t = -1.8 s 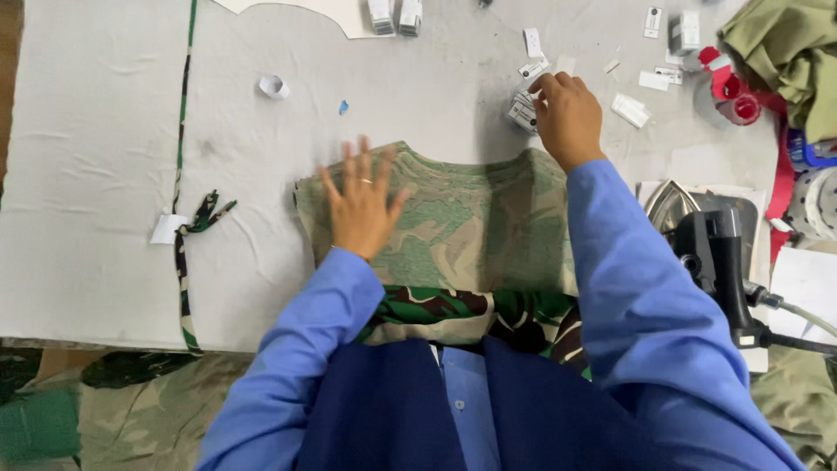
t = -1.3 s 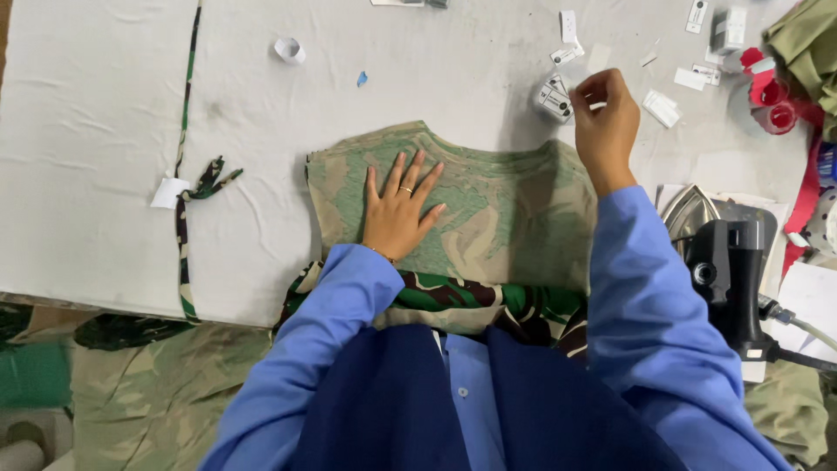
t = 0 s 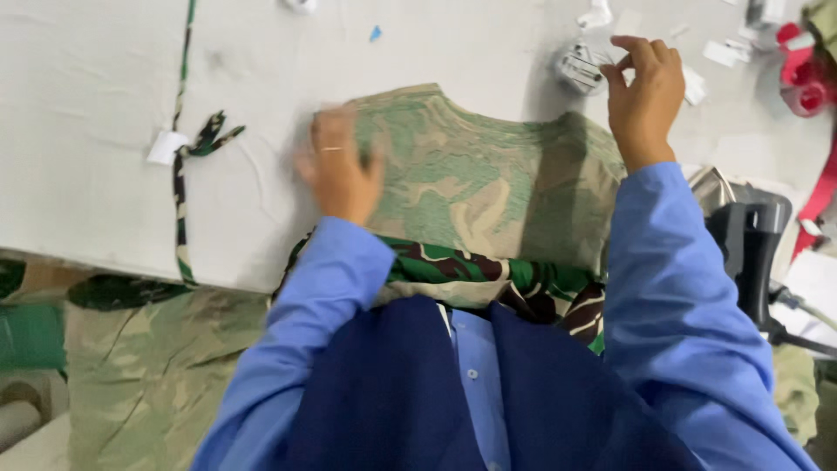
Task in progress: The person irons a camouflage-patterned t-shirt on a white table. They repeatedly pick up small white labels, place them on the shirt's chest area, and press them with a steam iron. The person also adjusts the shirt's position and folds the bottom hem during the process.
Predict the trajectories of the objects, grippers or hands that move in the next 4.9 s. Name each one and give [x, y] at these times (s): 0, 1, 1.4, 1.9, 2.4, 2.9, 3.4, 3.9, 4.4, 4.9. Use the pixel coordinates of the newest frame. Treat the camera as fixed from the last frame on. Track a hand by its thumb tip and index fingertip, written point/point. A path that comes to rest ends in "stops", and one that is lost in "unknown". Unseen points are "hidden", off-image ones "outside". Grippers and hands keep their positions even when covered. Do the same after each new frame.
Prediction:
black steam iron: [745, 255] [745, 255] [745, 255] [745, 255] [745, 255] [745, 255] [728, 245] [552, 189] [646, 216] [741, 264]
camouflage fabric strip with white tag: [179, 150] [245, 171] [255, 174] [178, 154] stops
small white label: hidden [566, 189] [561, 192] [495, 194] [483, 183] stops
left hand: [374, 150]/[352, 108] [250, 189]/[249, 166] [265, 181]/[252, 166] [394, 159]/[373, 125] [467, 187]/[422, 126] [465, 186]/[423, 124] [397, 143]/[371, 103] [364, 119]/[354, 105] [420, 226]/[413, 216] [450, 241]/[455, 229]
right hand: [607, 66]/[616, 41] [564, 185]/[577, 190] [560, 190]/[564, 187] [491, 197]/[503, 186] [495, 189]/[530, 177] [495, 187]/[530, 178] [740, 208]/[791, 203] [509, 204]/[534, 173] [635, 181]/[659, 185] [582, 224]/[627, 195]

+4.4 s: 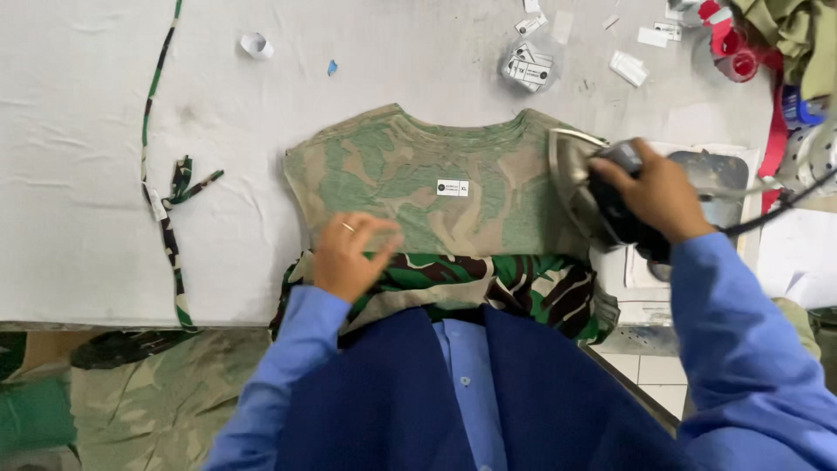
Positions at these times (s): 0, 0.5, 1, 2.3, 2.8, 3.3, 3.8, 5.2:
black steam iron: [612, 196] [712, 228] stops
camouflage shirt panel: hidden [461, 252] [462, 210] stops
small white label: hidden hidden hidden hidden [556, 59] [549, 100] [459, 199] [459, 188]
left hand: [400, 237]/[391, 229] [431, 247]/[434, 235] [367, 160]/[358, 150] [430, 215]/[428, 168] [432, 195]/[421, 152] [449, 188]/[438, 153] [448, 202]/[439, 192] [413, 172]/[375, 138]
right hand: [594, 164]/[618, 165] [550, 211]/[587, 178] [568, 163]/[570, 160] [532, 67]/[535, 67] [561, 57]/[577, 50] [527, 91]/[534, 94] [470, 200]/[470, 190] [619, 162]/[659, 148]

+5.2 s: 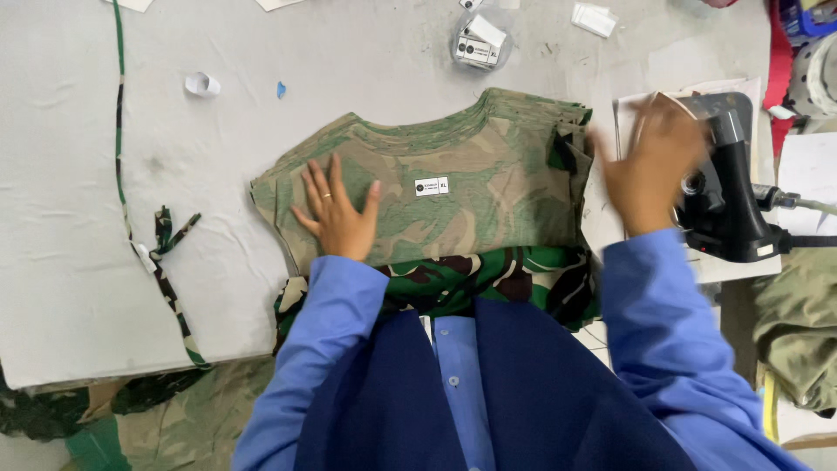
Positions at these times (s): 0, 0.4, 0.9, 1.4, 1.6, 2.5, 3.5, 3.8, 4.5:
black steam iron: [713, 183] [632, 170] [471, 178] [696, 176] [716, 176] stops
camouflage shirt panel: hidden hidden hidden hidden hidden [453, 305] [428, 222] [435, 204] [428, 205]
left hand: [377, 183]/[333, 155] [303, 172]/[277, 162] [294, 174]/[280, 165] [313, 192]/[277, 167] [400, 240]/[394, 226] [444, 311]/[441, 299] [298, 203]/[285, 199] [323, 166]/[312, 163] [388, 194]/[368, 154]
right hand: [589, 131]/[628, 108] [618, 133]/[641, 110] [429, 199]/[434, 162] [675, 140]/[751, 79] [470, 313]/[465, 284] [456, 311]/[471, 310] [564, 174]/[561, 155] [555, 151]/[555, 136] [501, 48]/[502, 33]

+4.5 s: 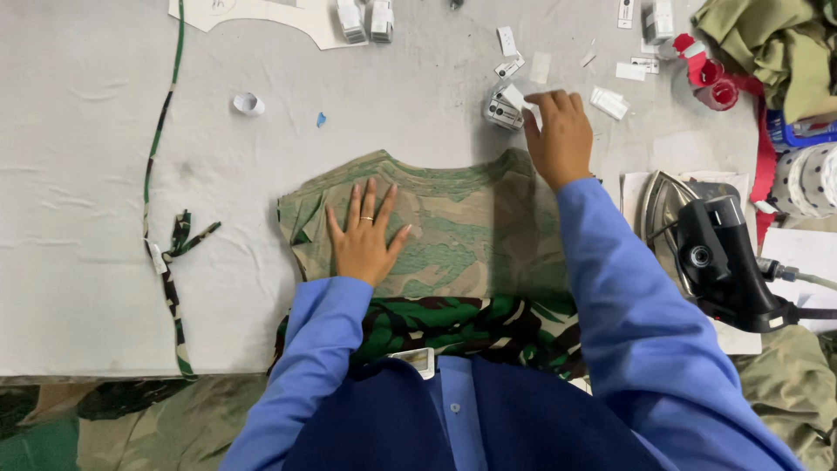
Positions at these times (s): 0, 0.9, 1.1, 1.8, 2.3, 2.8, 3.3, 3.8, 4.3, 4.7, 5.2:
black steam iron: [710, 256] [710, 256] [710, 256] [710, 256] [710, 256] [683, 241] [448, 223] [701, 250] [713, 256] stops
camouflage shirt panel: hidden hidden hidden hidden hidden hidden hidden hidden hidden [452, 350] [473, 354]
small white label: [518, 99] [444, 226] stops
left hand: [407, 227]/[394, 188] [426, 229]/[389, 193] [423, 235]/[375, 191] [428, 232]/[374, 187] [427, 232]/[379, 188] [328, 199]/[303, 189] [324, 198]/[307, 192] [330, 203]/[305, 186] [448, 331]/[444, 319] [420, 363]/[426, 348] [471, 376]/[472, 350]
right hand: [528, 113]/[530, 100] [450, 229]/[463, 222] [457, 228]/[489, 213] [456, 231]/[490, 214] [461, 231]/[491, 214] [673, 204]/[706, 191] [397, 249]/[402, 204] [694, 210]/[728, 210] [463, 341]/[458, 333] [503, 361]/[497, 341] [495, 368]/[503, 371]

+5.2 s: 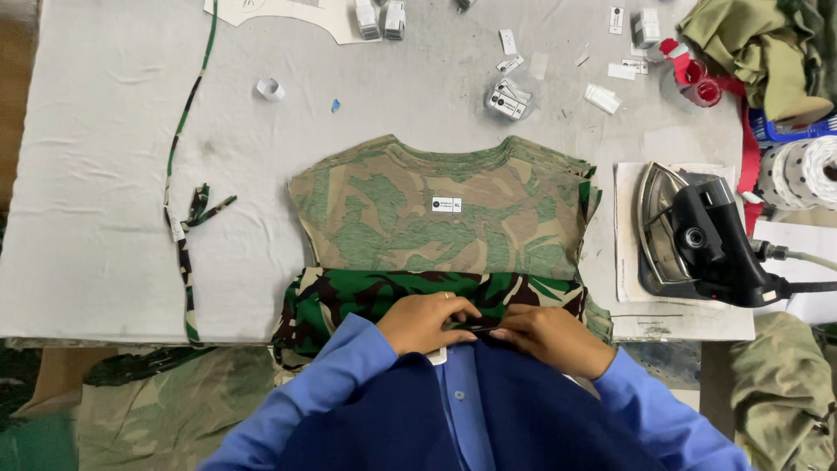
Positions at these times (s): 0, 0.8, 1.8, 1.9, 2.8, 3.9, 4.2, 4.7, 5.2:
black steam iron: [700, 238] [700, 238] [700, 238] [700, 238] [700, 238] [686, 228] [632, 213] [477, 196] [670, 232]
camouflage shirt panel: [473, 326] [450, 224] stops
small white label: hidden hidden [506, 104] [508, 101] [447, 206] stops
left hand: [472, 339]/[473, 317] [356, 181]/[345, 173] [407, 207]/[395, 171] [394, 198]/[377, 161] [426, 213]/[400, 171] [356, 184]/[329, 160] [339, 167]/[326, 165] [334, 171]/[328, 167] [337, 179]/[317, 163]
right hand: [494, 333]/[502, 338] [549, 188]/[552, 179] [510, 116]/[516, 101] [511, 109]/[518, 101] [459, 208]/[482, 197] [677, 208]/[710, 175] [615, 184]/[634, 166] [433, 210]/[440, 179] [657, 186]/[688, 168]

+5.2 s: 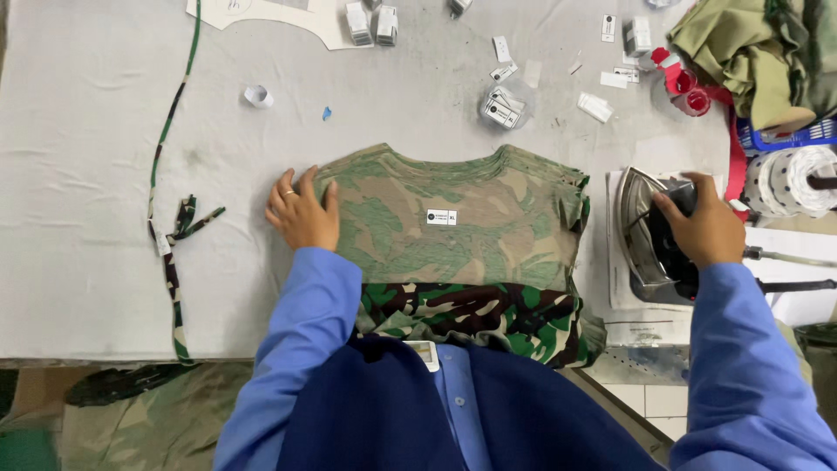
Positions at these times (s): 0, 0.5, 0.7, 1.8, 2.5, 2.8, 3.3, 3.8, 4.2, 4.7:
camouflage shirt panel: hidden hidden [448, 316] [471, 303] [447, 233] [445, 232] [438, 228] stops
small white label: hidden hidden hidden hidden hidden hidden hidden [508, 90] [451, 226] [441, 215]
left hand: [333, 188]/[312, 172] [460, 319]/[452, 309] [443, 319]/[442, 301] [463, 311]/[469, 279] [348, 183]/[346, 177] [361, 175]/[343, 164] [389, 209]/[374, 172] [383, 204]/[365, 168] [382, 206]/[356, 173] [428, 223]/[385, 171]
right hand: [655, 197]/[685, 179] [463, 309]/[467, 309] [454, 317]/[465, 311] [468, 311]/[476, 293] [555, 185]/[556, 183] [547, 179]/[561, 172] [506, 115]/[511, 104] [517, 95]/[516, 93] [453, 219]/[465, 211] [454, 221]/[477, 212]

